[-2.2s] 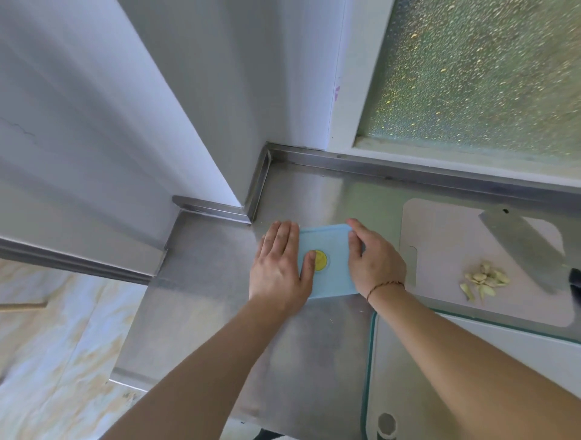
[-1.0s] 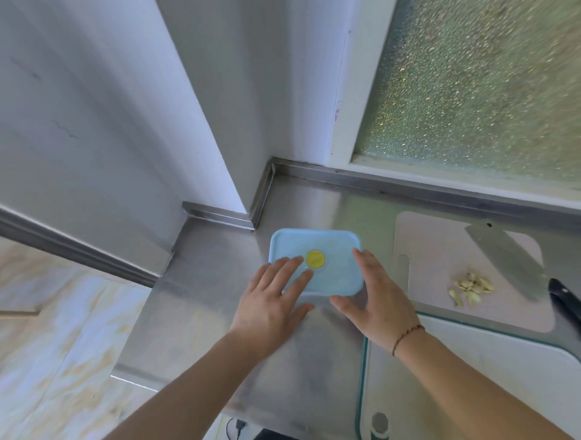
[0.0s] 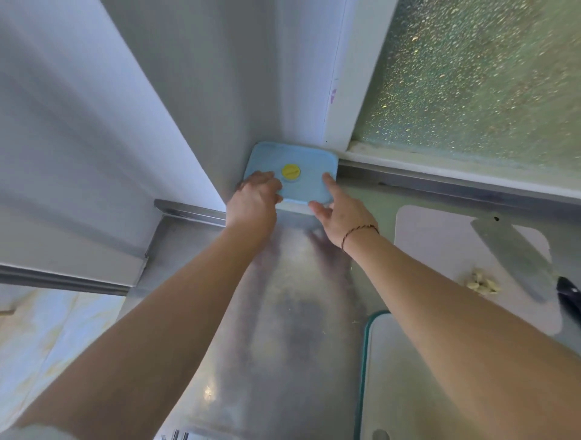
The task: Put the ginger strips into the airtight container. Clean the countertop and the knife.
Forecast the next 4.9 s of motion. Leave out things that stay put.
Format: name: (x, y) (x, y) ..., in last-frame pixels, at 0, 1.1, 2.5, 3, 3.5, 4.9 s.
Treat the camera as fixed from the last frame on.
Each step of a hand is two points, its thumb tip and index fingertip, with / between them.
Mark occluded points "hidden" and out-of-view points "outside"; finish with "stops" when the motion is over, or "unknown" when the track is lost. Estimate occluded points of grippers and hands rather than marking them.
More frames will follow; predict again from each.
cleaver with black handle: (526, 265) (531, 287) outside outside (565, 340) (507, 281)
small pile of ginger scraps: (482, 283) (501, 289) hidden hidden (485, 428) outside
white cutting board with green rim: (436, 390) (436, 390) (436, 390) (436, 390) (436, 390) outside
left hand: (270, 193)/(275, 182) (514, 295)/(466, 262) (534, 422)/(527, 398) (497, 422)/(497, 405) (460, 369)/(446, 347) outside
right hand: (313, 199)/(326, 172) outside/(577, 315) outside outside outside outside

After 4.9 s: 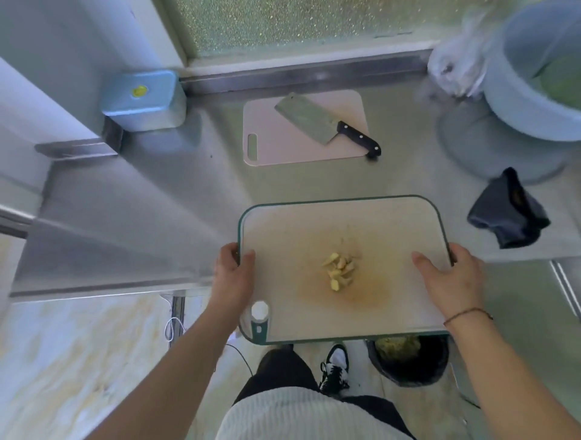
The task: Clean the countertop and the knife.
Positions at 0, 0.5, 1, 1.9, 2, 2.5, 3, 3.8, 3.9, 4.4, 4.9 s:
small pile of ginger scraps: (340, 270) (400, 386) (388, 389) (418, 357) (420, 354) (421, 355) (421, 355) (421, 355) (421, 355) hidden hidden
white cutting board with green rim: (345, 269) (400, 378) (378, 380) (373, 379) (368, 380) (370, 380) (376, 378) (374, 381) (370, 382) (382, 396) (410, 416)
left hand: (248, 248)/(246, 246) (289, 343)/(305, 347) (307, 364)/(318, 367) (326, 363)/(330, 361) (322, 364)/(327, 363) (326, 365)/(331, 363) (336, 364)/(342, 363) (336, 369)/(341, 366) (332, 370)/(338, 367) (331, 382)/(334, 372) (306, 409)/(288, 382)
right hand: (410, 252)/(439, 247) (476, 361)/(501, 359) (445, 373)/(463, 359) (394, 365)/(389, 350) (398, 361)/(393, 348) (381, 367)/(377, 361) (373, 381)/(372, 354) (367, 379)/(365, 351) (389, 362)/(389, 341) (430, 375)/(432, 377) (486, 400)/(495, 367)

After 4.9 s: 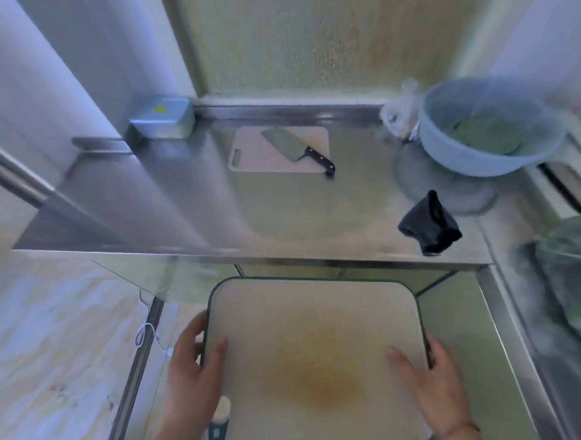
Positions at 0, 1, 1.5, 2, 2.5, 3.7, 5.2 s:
white cutting board with green rim: (316, 363) (274, 214) stops
dark gray cloth: (430, 223) (430, 223) (425, 220) (347, 193) (270, 210) (244, 198) (314, 184)
left hand: (226, 334)/(216, 309) (225, 206)/(212, 191) (227, 225)/(217, 220) (241, 228)/(233, 208) (220, 230)/(213, 188) (219, 228)/(212, 184) (218, 235)/(213, 188)
right hand: (379, 354)/(403, 343) (317, 209)/(352, 205) (425, 213)/(443, 219) (353, 178)/(359, 177) (254, 215)/(266, 212) (231, 208)/(238, 192) (309, 190)/(312, 181)

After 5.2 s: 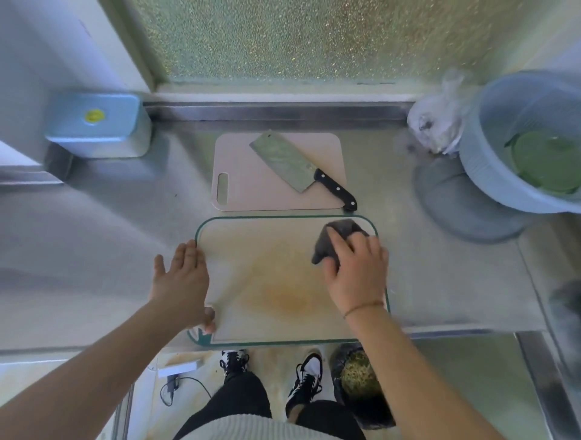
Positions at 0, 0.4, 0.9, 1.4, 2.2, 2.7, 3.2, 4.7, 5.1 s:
cleaver with black handle: (298, 169) (298, 169) (298, 169) (298, 169) (298, 169) (298, 169) (298, 169) (411, 246) (438, 267)
dark gray cloth: (338, 240) (352, 229) (205, 316) (309, 316) (304, 296) (236, 243) (382, 248) (461, 283) (434, 268)
left hand: (211, 314)/(195, 244) (211, 313)/(194, 244) (187, 342)/(198, 273) (192, 342)/(204, 269) (205, 337)/(204, 268) (227, 298)/(210, 236) (223, 275)/(202, 229) (405, 303)/(413, 308) (425, 313)/(435, 320)
right hand: (334, 256)/(334, 234) (342, 245)/(341, 228) (190, 353)/(187, 323) (301, 343)/(294, 318) (307, 326)/(296, 300) (216, 266)/(209, 238) (386, 228)/(389, 243) (460, 279)/(461, 266) (432, 261)/(435, 250)

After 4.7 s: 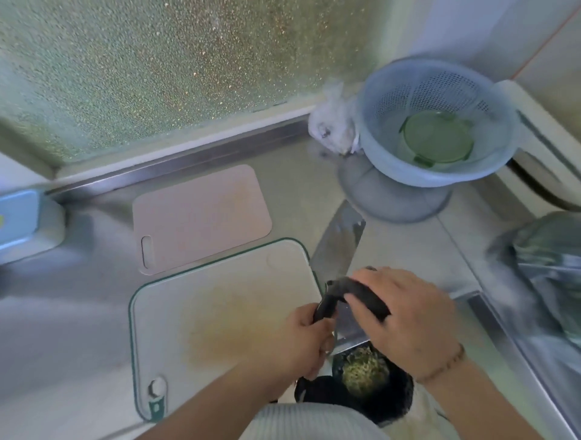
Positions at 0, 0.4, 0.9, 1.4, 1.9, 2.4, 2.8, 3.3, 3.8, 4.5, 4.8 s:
cleaver with black handle: (334, 256) (362, 268) (347, 291) (347, 296) (343, 282) (334, 290) (327, 284) (317, 286) (228, 317) (213, 309) (213, 309)
dark gray cloth: (354, 296) (348, 277) (370, 274) (379, 270) (411, 249) (390, 271) (347, 290) (377, 269) (364, 241) (188, 242) (169, 252)
left hand: (325, 322)/(334, 325) (344, 327)/(356, 331) (328, 337)/(343, 348) (315, 346)/(333, 354) (300, 303)/(302, 301) (292, 308)/(294, 292) (288, 297)/(291, 284) (268, 299)/(278, 282) (170, 321)/(184, 309) (145, 253)/(138, 257) (148, 250)/(137, 258)
right hand: (351, 292)/(353, 278) (344, 271)/(346, 258) (366, 261)/(360, 251) (378, 249)/(376, 241) (402, 239)/(396, 223) (390, 255)/(385, 245) (347, 284)/(341, 270) (378, 250)/(373, 239) (377, 208)/(364, 213) (177, 242)/(178, 225) (171, 276)/(157, 275)

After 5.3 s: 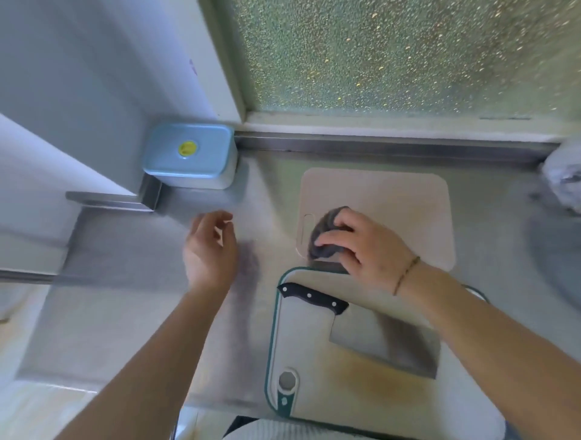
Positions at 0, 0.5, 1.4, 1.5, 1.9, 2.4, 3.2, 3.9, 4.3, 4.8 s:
dark gray cloth: (330, 233) (271, 246) (317, 234) (320, 232) (332, 238) (539, 279) (577, 340) outside (500, 193) (531, 250)
small pink cutting board: (376, 219) (376, 219) (376, 219) (376, 219) (399, 203) (374, 214) (374, 221) stops
left hand: (223, 226)/(231, 219) (299, 362)/(295, 331) (273, 314)/(287, 308) (279, 250)/(298, 241) (342, 201)/(345, 192) (322, 220)/(326, 197) (435, 305)/(447, 271) (490, 366)/(489, 337) (465, 333)/(460, 293) (453, 301)/(446, 264)
right hand: (340, 249)/(321, 241) (287, 269)/(275, 275) (331, 246)/(323, 255) (334, 258)/(323, 261) (329, 264)/(334, 261) (519, 299)/(542, 309) outside/(572, 307) outside (503, 188)/(495, 171) (547, 264)/(517, 254)

